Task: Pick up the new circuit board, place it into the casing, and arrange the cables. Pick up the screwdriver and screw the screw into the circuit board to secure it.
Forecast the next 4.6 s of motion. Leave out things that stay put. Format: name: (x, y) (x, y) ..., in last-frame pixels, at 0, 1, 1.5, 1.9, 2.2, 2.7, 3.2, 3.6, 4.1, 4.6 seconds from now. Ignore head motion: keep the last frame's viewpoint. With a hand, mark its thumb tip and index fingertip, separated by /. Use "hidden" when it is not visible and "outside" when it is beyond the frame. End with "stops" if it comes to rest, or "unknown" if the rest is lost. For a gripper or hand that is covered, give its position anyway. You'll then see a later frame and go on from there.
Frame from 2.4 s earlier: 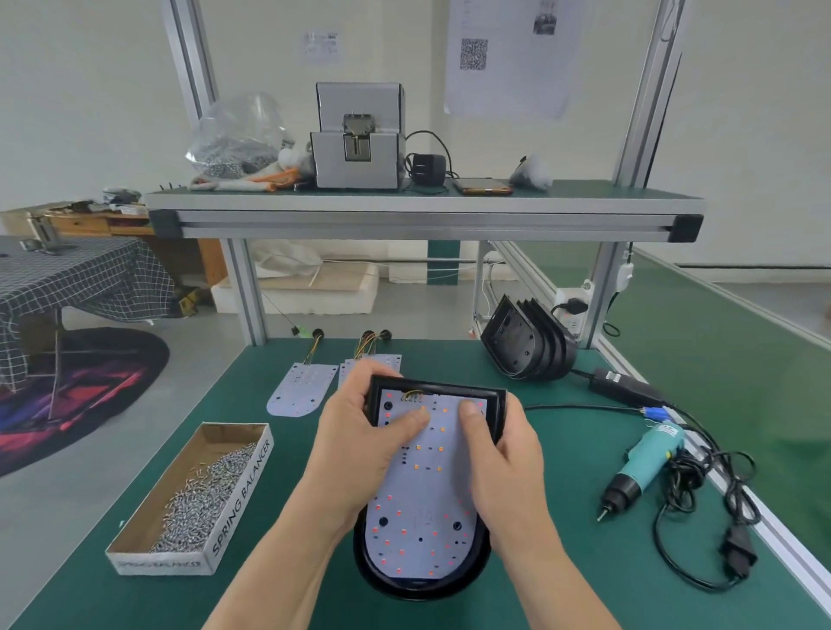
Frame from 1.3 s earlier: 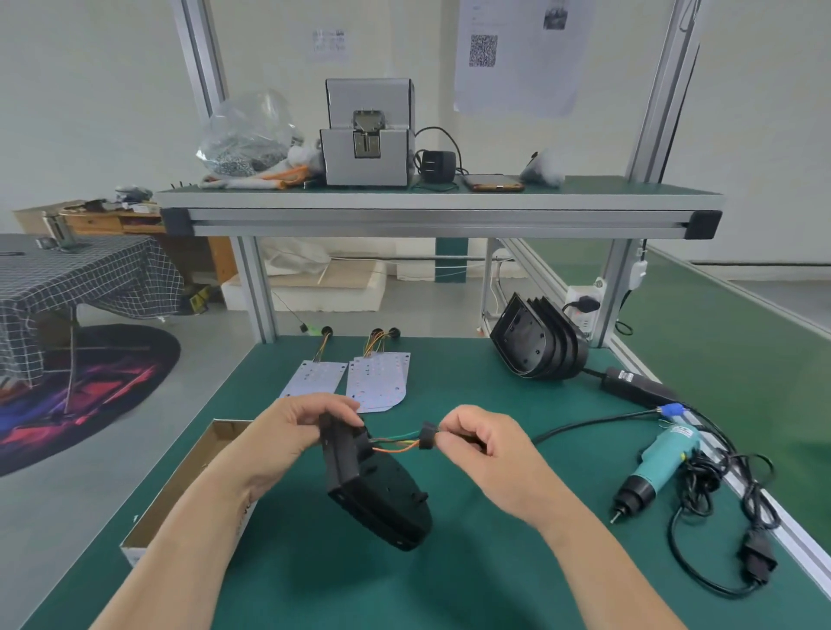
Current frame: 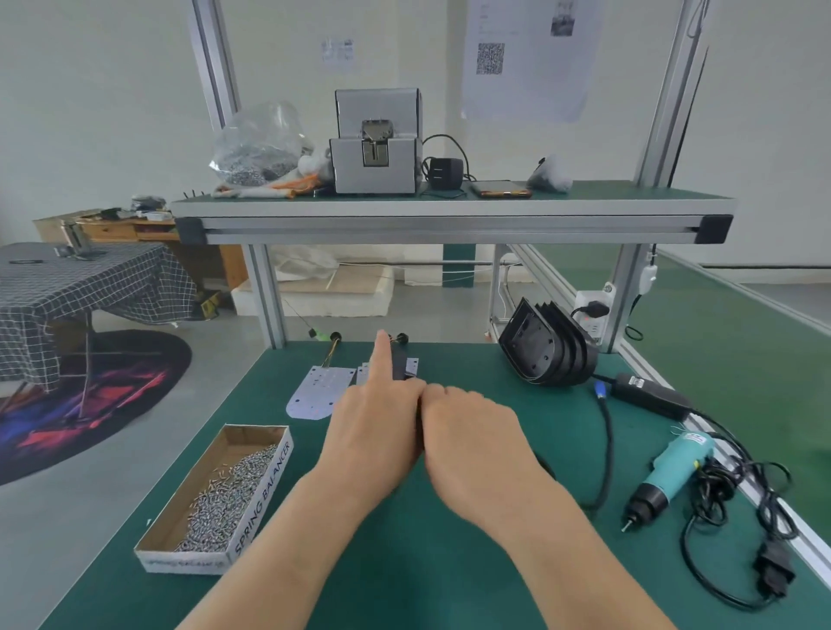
black plastic casing: (397, 364) hidden hidden hidden (434, 457) (460, 482) (447, 474) (449, 502) (457, 497) (458, 497)
white LED circuit board with cable: hidden hidden hidden hidden (432, 460) (458, 480) (445, 477) (446, 505) (455, 499) (456, 499)
right hand: (429, 422)/(420, 412) (442, 375)/(431, 394) (432, 404)/(429, 380) (437, 399)/(431, 366) (469, 413)/(447, 371) (476, 427)/(475, 404) (469, 458)/(481, 430) (476, 488)/(482, 494) (488, 488)/(490, 462) (487, 488)/(489, 460)

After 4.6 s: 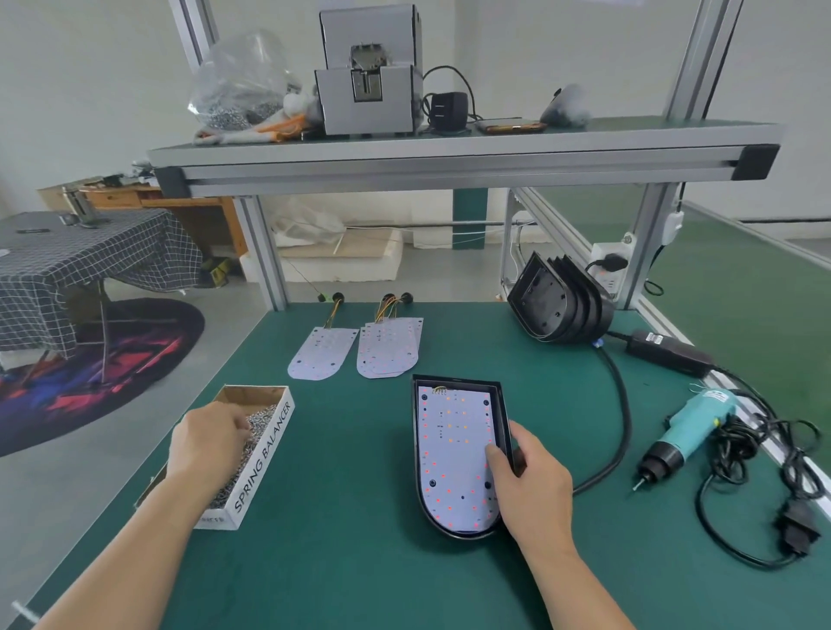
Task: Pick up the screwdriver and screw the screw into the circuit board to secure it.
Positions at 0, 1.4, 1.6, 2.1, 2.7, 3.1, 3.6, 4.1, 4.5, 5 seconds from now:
white LED circuit board with cable: (458, 457) (465, 468) (465, 468) (465, 468) (465, 468) (465, 468) (465, 468) (470, 437) stops
teal electric screwdriver: (688, 433) (686, 426) (682, 425) (644, 396) (564, 328) (565, 332) (566, 323) (566, 326) (566, 332) (560, 331)
left hand: (233, 431)/(246, 436) (486, 425)/(490, 425) (486, 431)/(489, 427) (475, 423)/(486, 427) (469, 424)/(482, 426) (471, 424)/(483, 427) (470, 413)/(475, 413) (488, 433)/(484, 428) stops
right hand: (491, 447)/(494, 419) (647, 419)/(718, 419) (638, 428)/(700, 419) (641, 367)/(621, 366) (542, 307)/(553, 320) (542, 312)/(552, 327) (538, 302)/(545, 312) (534, 318)/(541, 337) (533, 323)/(540, 343) (526, 324)/(536, 345)

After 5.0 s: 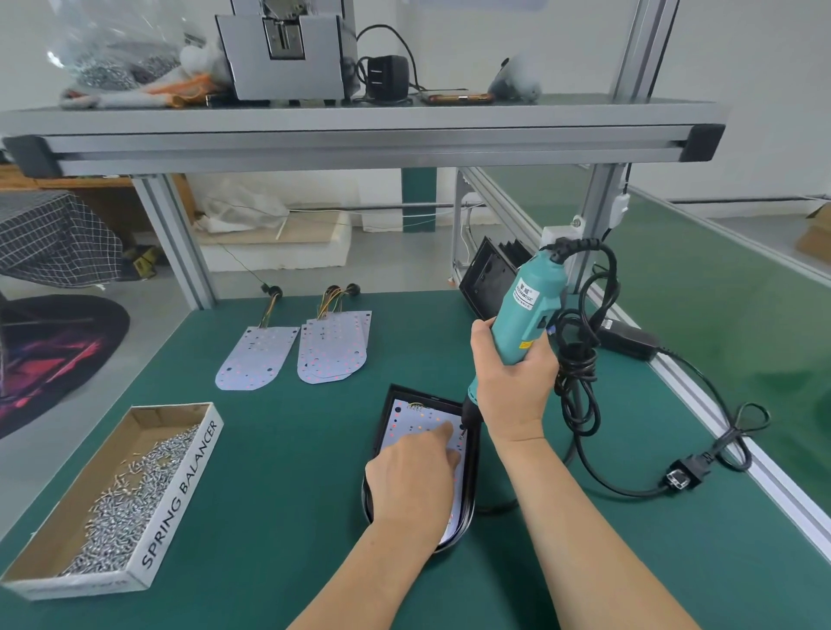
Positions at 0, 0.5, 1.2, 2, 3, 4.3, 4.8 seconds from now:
white LED circuit board with cable: (426, 449) (426, 451) (421, 489) (421, 489) (421, 489) (413, 472) (412, 472)
teal electric screwdriver: (518, 331) (515, 331) (559, 345) (589, 347) (594, 354) (485, 392) (478, 389)
left hand: (442, 436)/(440, 426) (445, 436)/(440, 432) (402, 462)/(412, 442) (414, 462)/(428, 456) (441, 450)/(447, 452) (421, 480)/(388, 490) (416, 483)/(383, 491)
right hand: (481, 321)/(492, 343) (479, 323)/(496, 346) (521, 311)/(528, 330) (546, 309)/(555, 332) (543, 318)/(551, 344) (447, 377)/(456, 391) (438, 377)/(455, 405)

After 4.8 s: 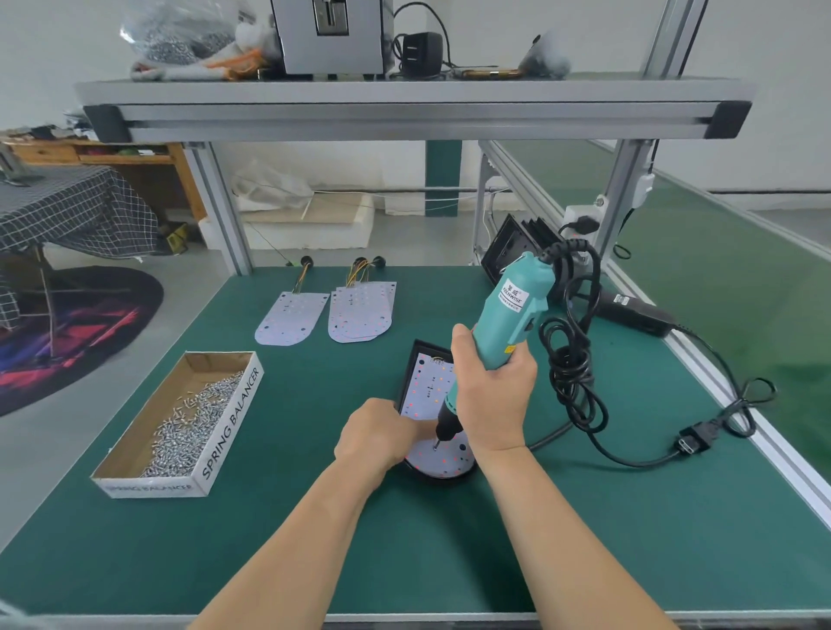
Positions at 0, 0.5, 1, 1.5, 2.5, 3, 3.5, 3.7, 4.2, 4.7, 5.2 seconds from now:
white LED circuit board with cable: (434, 413) (440, 416) (452, 413) (452, 413) (452, 413) (452, 413) (452, 413) (452, 413) (452, 413) (438, 413) (438, 413)
teal electric screwdriver: (496, 339) (565, 325) hidden hidden (616, 224) hidden hidden (651, 190) (551, 208) (465, 231) (453, 235)
handful of small screws: hidden hidden hidden (429, 382) (435, 375) (437, 372) (440, 369) (442, 370) hidden hidden hidden
left hand: (436, 427)/(406, 433) (438, 408)/(401, 434) (404, 372)/(409, 382) (428, 390)/(439, 387) (439, 379)/(445, 377) (442, 376)/(449, 370) (447, 377)/(453, 368) (444, 379)/(452, 375) (426, 380)/(396, 404) (432, 397)/(417, 413) (433, 398)/(420, 409)
right hand: (460, 327)/(475, 352) (497, 301)/(501, 318) (564, 266)/(568, 289) (563, 253)/(568, 277) (563, 256)/(567, 279) (562, 246)/(561, 268) (564, 248)/(564, 268) (556, 257)/(563, 275) (511, 238)/(517, 263) (451, 256)/(461, 280) (435, 262)/(451, 286)

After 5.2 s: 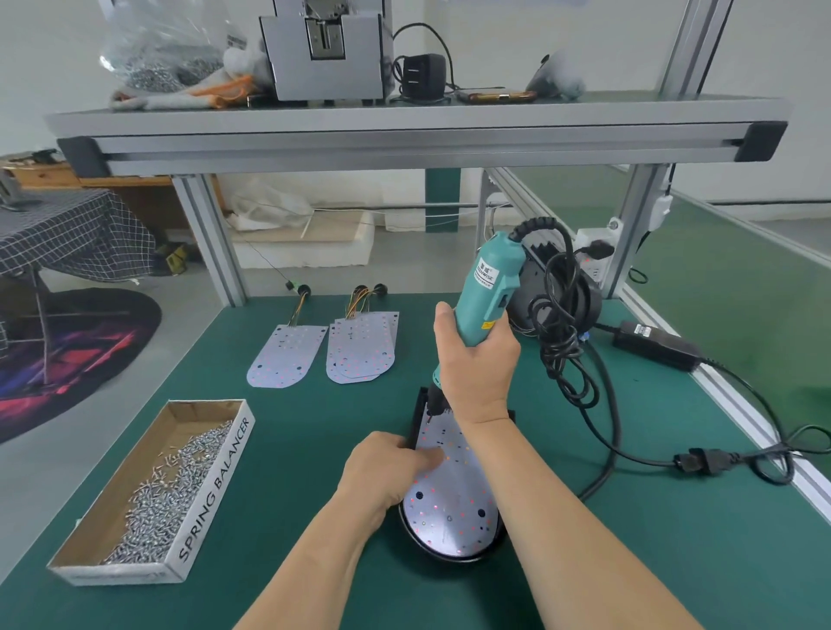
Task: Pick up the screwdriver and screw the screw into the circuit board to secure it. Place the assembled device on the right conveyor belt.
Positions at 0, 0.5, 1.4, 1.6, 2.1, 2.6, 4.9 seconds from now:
black plastic casing: (452, 478) (456, 477) (465, 479) (465, 478) (462, 481) (497, 488) outside
white LED circuit board with cable: (451, 482) (455, 482) (465, 486) (465, 483) (462, 485) (495, 491) outside
teal electric screwdriver: (479, 316) (514, 317) (671, 447) (687, 455) stops
left hand: (443, 455)/(428, 463) (445, 453)/(423, 466) (446, 457)/(422, 467) (446, 454)/(420, 465) (436, 448)/(417, 464) (414, 410)/(432, 468) (449, 441)/(450, 487)
right hand: (444, 304)/(462, 330) (474, 292)/(486, 308) (652, 435)/(693, 416) (611, 401)/(627, 390) (565, 458)/(561, 463) (520, 459)/(525, 457) outside

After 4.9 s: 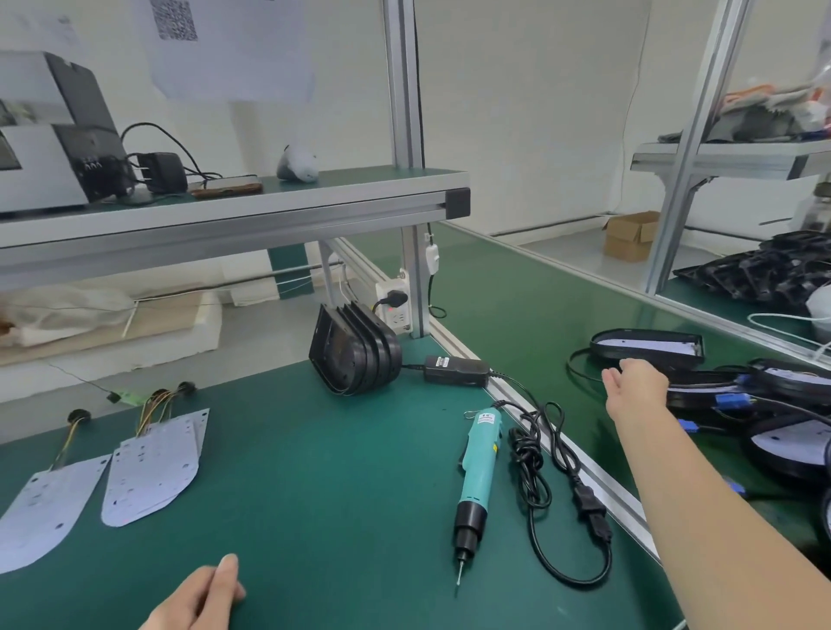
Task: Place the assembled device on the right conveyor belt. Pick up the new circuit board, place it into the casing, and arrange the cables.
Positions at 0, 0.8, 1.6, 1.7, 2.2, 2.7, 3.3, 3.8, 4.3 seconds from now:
white LED circuit board with cable: (45, 512) (45, 512) (45, 512) (45, 512) (45, 512) (49, 515) (23, 456) outside (73, 562)
black plastic casing: (338, 351) (338, 351) (338, 351) (338, 351) (334, 351) (333, 352) (329, 363) (307, 394) (249, 552)
left hand: (244, 554)/(245, 611) (222, 556)/(240, 598) outside outside (28, 517)/outside (71, 502)/outside outside/(8, 455) outside (34, 601)/(77, 532)
right hand: (621, 363)/(621, 359) (368, 443)/(404, 418) (306, 486)/(321, 444) (315, 468)/(331, 427) (341, 380)/(353, 366) (352, 397)/(363, 385) (347, 418)/(341, 390) (344, 448)/(331, 438) (326, 547)/(319, 559)

